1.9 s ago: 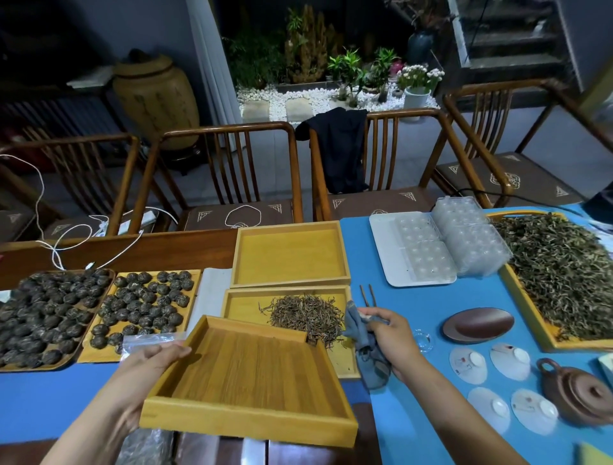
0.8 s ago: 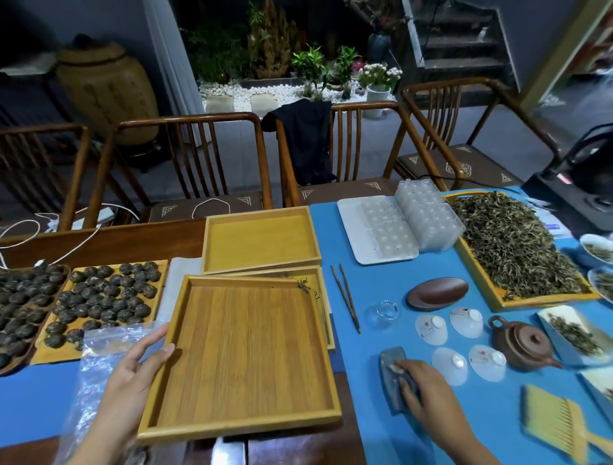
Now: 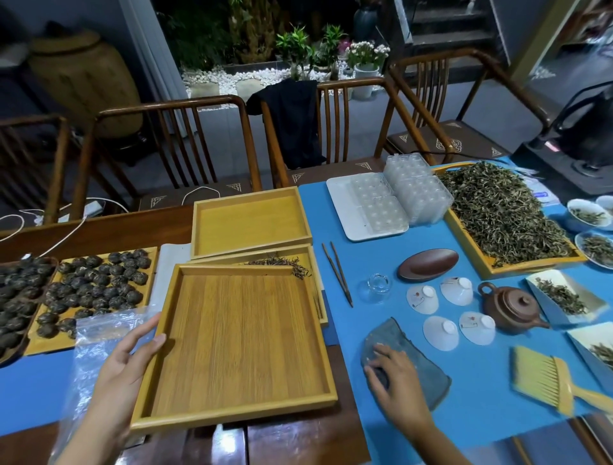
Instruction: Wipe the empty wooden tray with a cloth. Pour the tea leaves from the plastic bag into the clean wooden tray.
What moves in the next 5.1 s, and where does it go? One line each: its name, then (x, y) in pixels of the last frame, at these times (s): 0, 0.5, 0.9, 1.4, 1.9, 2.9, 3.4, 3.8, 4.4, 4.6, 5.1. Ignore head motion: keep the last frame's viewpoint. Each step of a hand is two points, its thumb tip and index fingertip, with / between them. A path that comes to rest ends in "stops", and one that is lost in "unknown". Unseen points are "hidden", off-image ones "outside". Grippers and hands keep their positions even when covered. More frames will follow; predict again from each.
square wooden tray with notched corner: (238, 343) (231, 346) (236, 346) (243, 346) (257, 362) (264, 453) (260, 429) (266, 423) (265, 416) stops
grey-blue cloth: (407, 362) (373, 367) (367, 372) (392, 378) (395, 370) stops
left hand: (163, 328)/(162, 312) (150, 332)/(152, 313) (160, 331)/(160, 313) (165, 337)/(166, 319) (176, 360)/(175, 338) outside/(190, 441) (200, 444)/(187, 417) (214, 435)/(195, 411) (213, 424)/(192, 402) (208, 423)/(193, 401) (37, 420)/(15, 409)
right hand: (368, 371)/(368, 373) (389, 350)/(397, 330) (368, 350)/(374, 356) (410, 355)/(414, 357) (347, 331)/(329, 336) (330, 410)/(319, 425) (321, 392)/(313, 385) (321, 393)/(324, 373) (316, 390)/(319, 375) (315, 387)/(320, 371) (144, 366)/(156, 341)

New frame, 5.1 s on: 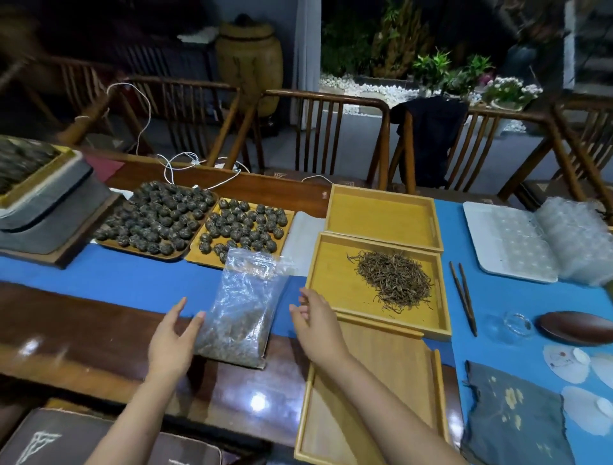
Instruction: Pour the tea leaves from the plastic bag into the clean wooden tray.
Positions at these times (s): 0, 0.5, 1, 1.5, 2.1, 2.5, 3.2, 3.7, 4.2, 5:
clear plastic zip bag: (243, 309) (240, 318) (306, 320) (385, 361) (410, 392) (424, 378) (423, 371) (435, 369) (439, 382) (437, 392)
batch of greenish loose tea leaves: (236, 338) (235, 350) (302, 368) (399, 409) (413, 423) (419, 407) (430, 379) (449, 387) (453, 429) (446, 426)
left hand: (201, 311)/(185, 296) (224, 330)/(213, 301) (282, 341)/(261, 298) (373, 327)/(357, 320) (372, 320)/(392, 344) (402, 332)/(412, 351) (382, 327)/(374, 347) (455, 457)/(370, 304) (481, 421)/(418, 281) (438, 387)/(388, 357)
right hand: (291, 304)/(299, 288) (245, 329)/(249, 313) (314, 342)/(324, 311) (396, 402)/(394, 363) (411, 457)/(415, 405) (432, 349)/(425, 332) (444, 335)/(442, 345) (450, 333)/(444, 339) (453, 343)/(451, 355) (475, 344)/(473, 351)

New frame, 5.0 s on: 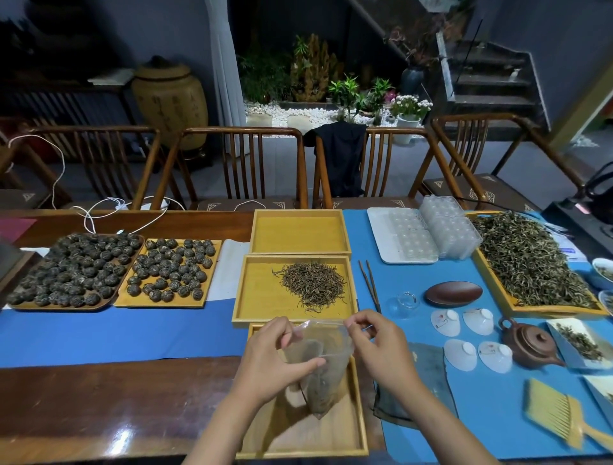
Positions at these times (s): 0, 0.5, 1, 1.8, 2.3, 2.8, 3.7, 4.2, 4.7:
clear plastic zip bag: (323, 364) (326, 363) (318, 358) hidden hidden (310, 408) (304, 391) (303, 383) (304, 378)
batch of greenish loose tea leaves: (321, 385) (320, 365) (316, 365) hidden hidden (311, 441) (305, 400) (304, 382) (304, 371)
left hand: (322, 360)/(283, 346) (307, 355)/(319, 336) (307, 348)/(315, 315) unknown
right hand: (348, 322)/(344, 327) (349, 317)/(345, 323) (311, 416)/(329, 322) unknown

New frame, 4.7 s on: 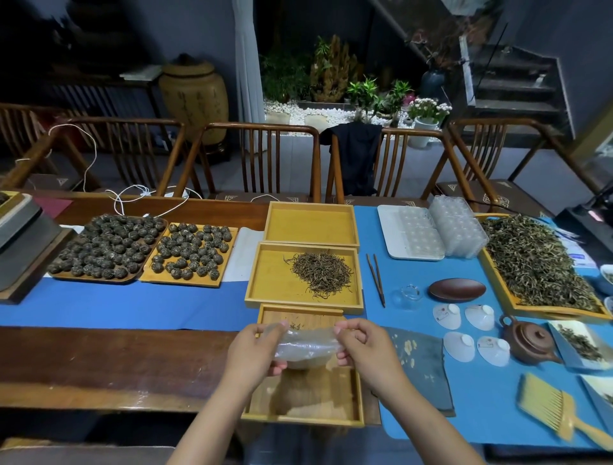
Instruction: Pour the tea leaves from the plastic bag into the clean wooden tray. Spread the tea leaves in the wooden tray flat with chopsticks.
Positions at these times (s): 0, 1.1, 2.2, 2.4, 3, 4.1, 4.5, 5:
clear plastic zip bag: (308, 346) (316, 324) (273, 320) (222, 311) (190, 339) stops
batch of greenish loose tea leaves: (308, 351) (302, 368) (302, 368) (302, 368) (302, 368) (302, 368) (299, 363) (306, 362)
pair of brown wooden chopsticks: (376, 279) (376, 279) (376, 279) (376, 279) (376, 279) (375, 277) (312, 356) (326, 354)
left hand: (285, 320)/(277, 329) (289, 300)/(284, 309) (248, 320)/(244, 319) (197, 297)/(196, 302) (179, 313)/(162, 302) (257, 332)/(258, 319) (257, 332)/(257, 319) (257, 345)/(257, 328)
right hand: (335, 330)/(334, 329) (346, 309)/(343, 312) (300, 305)/(295, 303) (247, 297)/(248, 291) (228, 307)/(237, 300) (376, 282)/(379, 287) (312, 380)/(315, 374) (327, 372)/(332, 364)

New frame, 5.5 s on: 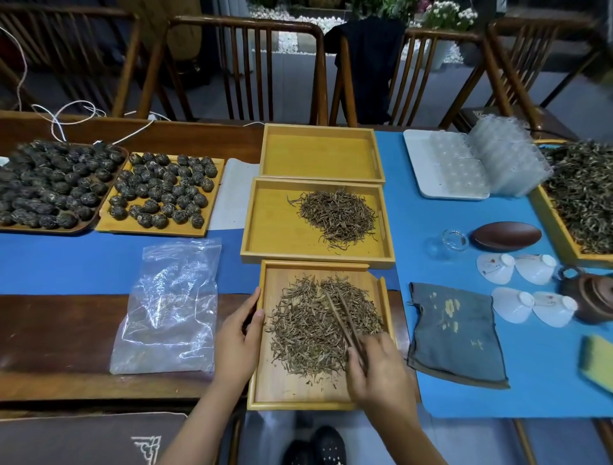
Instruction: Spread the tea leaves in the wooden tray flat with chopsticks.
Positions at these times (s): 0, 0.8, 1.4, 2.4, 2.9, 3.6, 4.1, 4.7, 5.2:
pair of brown wooden chopsticks: (349, 328) (328, 323) (311, 306) (324, 337) (335, 387) (312, 382) (379, 329) (395, 374) (391, 372)
right hand: (350, 351)/(354, 343) (338, 344)/(341, 340) (321, 320)/(323, 316) (340, 357)/(341, 345) (357, 402)/(355, 394) (334, 389)/(329, 376) (387, 348)/(389, 341) (410, 418)/(405, 389) (405, 404)/(400, 384)

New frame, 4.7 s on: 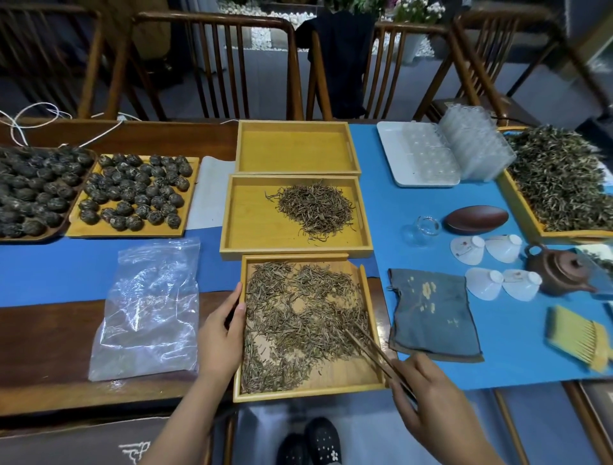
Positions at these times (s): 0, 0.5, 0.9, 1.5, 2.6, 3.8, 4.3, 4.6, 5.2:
pair of brown wooden chopsticks: (376, 357) (373, 355) (375, 349) (366, 368) (294, 302) (372, 349) (357, 371) (353, 389) (430, 291)
right hand: (392, 396)/(386, 369) (387, 384)/(382, 365) (390, 383)/(385, 360) (376, 408)/(371, 382) (307, 316)/(307, 307) (383, 373)/(381, 359) (374, 406)/(366, 382) (373, 435)/(367, 412) (435, 312)/(438, 313)

